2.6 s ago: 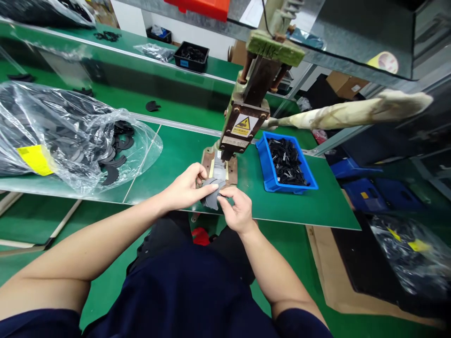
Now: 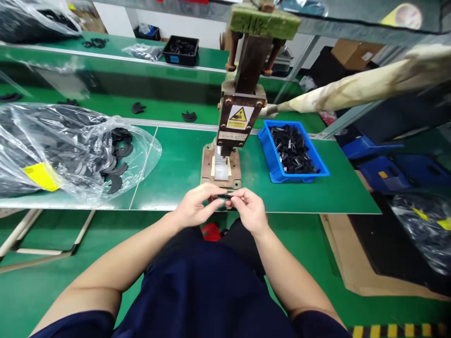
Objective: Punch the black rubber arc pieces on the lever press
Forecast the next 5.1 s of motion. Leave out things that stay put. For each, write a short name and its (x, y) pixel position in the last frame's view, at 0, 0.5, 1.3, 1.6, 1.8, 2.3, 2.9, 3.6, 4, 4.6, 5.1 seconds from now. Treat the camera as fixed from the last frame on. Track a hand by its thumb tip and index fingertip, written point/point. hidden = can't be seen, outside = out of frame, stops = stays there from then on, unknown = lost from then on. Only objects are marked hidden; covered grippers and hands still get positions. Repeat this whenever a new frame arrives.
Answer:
tape-wrapped press lever: (359, 86) (359, 86) (352, 109) (276, 159) (275, 155) (275, 154) (275, 157) (277, 159) (277, 160) (275, 154) (274, 154)
small black clip: (225, 196) (222, 202) (222, 160) (222, 159) (219, 158) hidden hidden hidden hidden (219, 162) (219, 162)
black rubber arc piece: hidden hidden hidden hidden hidden hidden (154, 143) (216, 156) (216, 159) hidden hidden
left hand: (221, 204)/(228, 193) (219, 209)/(225, 201) (215, 164)/(222, 163) (216, 162)/(221, 163) (215, 161)/(219, 160) (135, 148)/(125, 143) (164, 149)/(151, 152) (223, 156)/(212, 159) (225, 159)/(216, 158) (165, 160)/(165, 156) (124, 169)/(124, 162)
right hand: (232, 197)/(230, 197) (230, 202)/(227, 202) (338, 103)/(325, 110) (265, 183)/(271, 188) (261, 188)/(264, 190) (264, 190)/(268, 194) (266, 190)/(265, 195) (266, 192)/(265, 195) (268, 194)/(265, 196) (264, 191)/(266, 194) (263, 189)/(267, 193)

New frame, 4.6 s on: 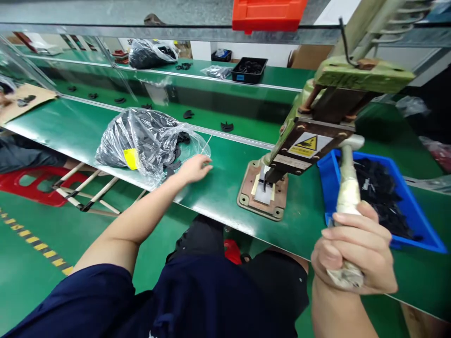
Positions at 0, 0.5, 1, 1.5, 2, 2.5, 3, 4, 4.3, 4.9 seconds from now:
tape-wrapped press lever: (349, 202) (347, 201) (350, 207) (348, 208) (350, 207) (347, 205) (390, 197) outside stops
small black clip: (266, 186) (266, 186) (266, 186) (266, 186) (266, 186) (266, 186) (262, 185) (266, 220) (266, 224) (271, 229)
black rubber arc piece: hidden (175, 162) (207, 165) (254, 178) (259, 178) (258, 179) (253, 181) (259, 219) (259, 221) (261, 226)
left hand: (211, 169)/(212, 165) (177, 167)/(179, 162) (217, 161)/(209, 164) (262, 178)/(254, 177) (263, 180)/(256, 178) (265, 182)/(253, 181) (262, 180)/(251, 181) (263, 217)/(244, 221) (261, 218)/(242, 222) (268, 223)/(247, 224)

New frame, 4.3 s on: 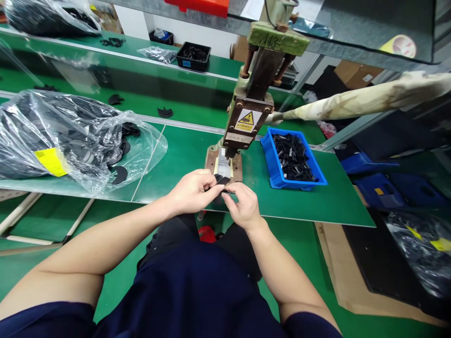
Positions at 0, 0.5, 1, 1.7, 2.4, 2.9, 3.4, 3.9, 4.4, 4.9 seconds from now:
small black clip: (227, 190) (231, 192) (239, 192) (210, 177) (212, 107) stops
black rubber arc piece: (221, 188) (223, 192) (223, 189) (208, 179) (211, 111) stops
black rubber arc piece: hidden hidden hidden hidden hidden (121, 167) (130, 171) (160, 166) (194, 169) (187, 167)
small black clip: hidden hidden hidden hidden hidden hidden hidden (284, 168) (289, 171) (238, 203)
left hand: (223, 187)/(208, 195) (229, 189)/(213, 196) (226, 182)/(219, 188) (210, 170)/(206, 172) (203, 129)/(200, 131) (137, 169)/(128, 166) (135, 176)/(129, 167) (166, 171)/(162, 166) (203, 170)/(200, 162) (236, 209)/(240, 202)
right hand: (224, 196)/(224, 191) (228, 198)/(227, 194) (235, 196)/(235, 192) (236, 197)/(236, 183) unknown

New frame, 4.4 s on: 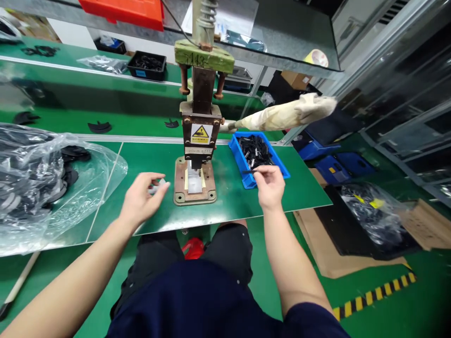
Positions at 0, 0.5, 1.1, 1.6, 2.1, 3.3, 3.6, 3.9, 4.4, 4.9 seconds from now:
tape-wrapped press lever: (285, 115) (285, 115) (285, 115) (286, 111) (245, 161) (235, 166) stops
black rubber arc piece: (158, 187) (149, 186) (149, 186) (149, 186) (149, 186) (157, 180) (166, 170) (180, 171) (186, 171) (189, 168)
small black clip: (253, 172) (206, 215) (201, 222) (189, 173) (194, 172) hidden hidden hidden hidden hidden
left hand: (169, 186)/(165, 177) (206, 223)/(209, 215) (202, 227)/(199, 227) (187, 174)/(184, 173) (190, 174)/(194, 175) (159, 183)/(164, 179) (175, 172)/(170, 176) (192, 171)/(182, 175) (197, 170)/(187, 174) (196, 171)/(188, 174)
right hand: (255, 172)/(257, 170) (216, 216)/(220, 212) (207, 224)/(204, 220) (290, 154)/(298, 119) (238, 188)/(244, 189) (229, 201)/(233, 205) stops

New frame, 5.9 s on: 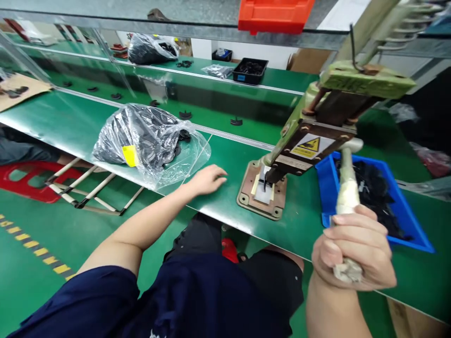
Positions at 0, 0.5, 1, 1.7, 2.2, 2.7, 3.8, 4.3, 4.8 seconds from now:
black rubber arc piece: hidden (168, 158) (193, 161) (205, 160) (246, 177) (256, 177) stops
left hand: (225, 179)/(226, 176) (170, 163)/(167, 156) (193, 166)/(192, 158) (207, 168)/(198, 167) (253, 178)/(244, 175) (262, 180)/(255, 178) (266, 181)/(258, 179) (265, 180)/(256, 179) (264, 181)/(260, 180)

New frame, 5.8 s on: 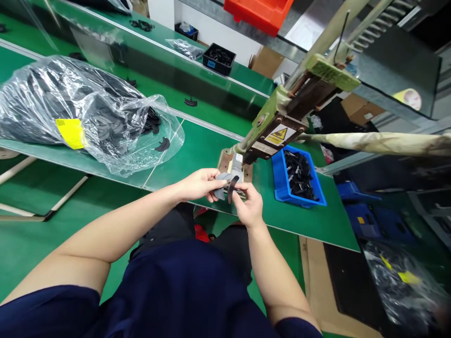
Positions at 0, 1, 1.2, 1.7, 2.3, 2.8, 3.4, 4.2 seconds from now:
small black clip: (232, 189) (237, 184) (219, 153) (227, 117) stops
black rubber arc piece: (223, 184) (230, 181) (217, 155) (227, 119) stops
small black clip: hidden hidden hidden hidden hidden (310, 178) (236, 221) (234, 191)
left hand: (231, 182)/(220, 184) (231, 176)/(221, 181) (217, 149)/(211, 153) (222, 136)/(220, 140) (225, 158)/(218, 165) (223, 160)/(216, 165) (232, 230)/(235, 218) (238, 194)/(235, 187)
right hand: (232, 193)/(233, 186) (243, 198)/(244, 190) (252, 203)/(251, 198) (282, 202)/(276, 201) (291, 177)/(296, 177) (302, 175)/(308, 174) (239, 225)/(252, 209) (262, 207)/(273, 191)

